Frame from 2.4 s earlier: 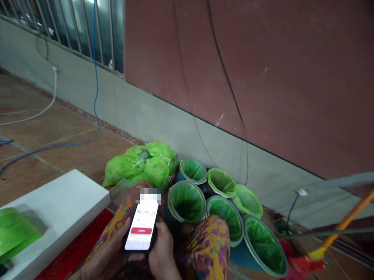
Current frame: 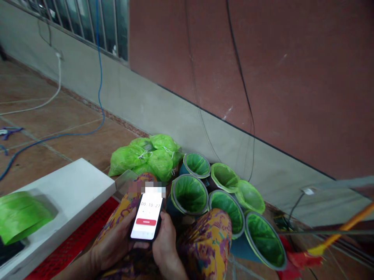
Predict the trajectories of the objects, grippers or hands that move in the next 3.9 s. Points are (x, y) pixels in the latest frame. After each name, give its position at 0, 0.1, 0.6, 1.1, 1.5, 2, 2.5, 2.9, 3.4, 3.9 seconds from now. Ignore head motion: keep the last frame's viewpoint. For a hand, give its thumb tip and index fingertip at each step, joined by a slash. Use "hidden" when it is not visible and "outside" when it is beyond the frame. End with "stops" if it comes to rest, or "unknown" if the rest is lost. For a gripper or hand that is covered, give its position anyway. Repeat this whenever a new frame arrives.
black smartphone with lit screen: (148, 213) (148, 213) (148, 214) (149, 213) (150, 213) (154, 211) (153, 207) (149, 204) (152, 206) (154, 206)
left hand: (142, 212)/(149, 206) (142, 213)/(150, 206) (141, 214)/(149, 207) (143, 215)/(150, 206) (142, 213)/(153, 212) (144, 215)/(151, 209) (140, 219)/(145, 206) (137, 218)/(142, 202) (141, 218)/(145, 205) (144, 211)/(151, 204)
right hand: (161, 213)/(153, 210) (161, 213)/(153, 210) (161, 213)/(153, 209) (161, 213)/(154, 210) (162, 212)/(156, 209) (165, 211)/(160, 207) unknown

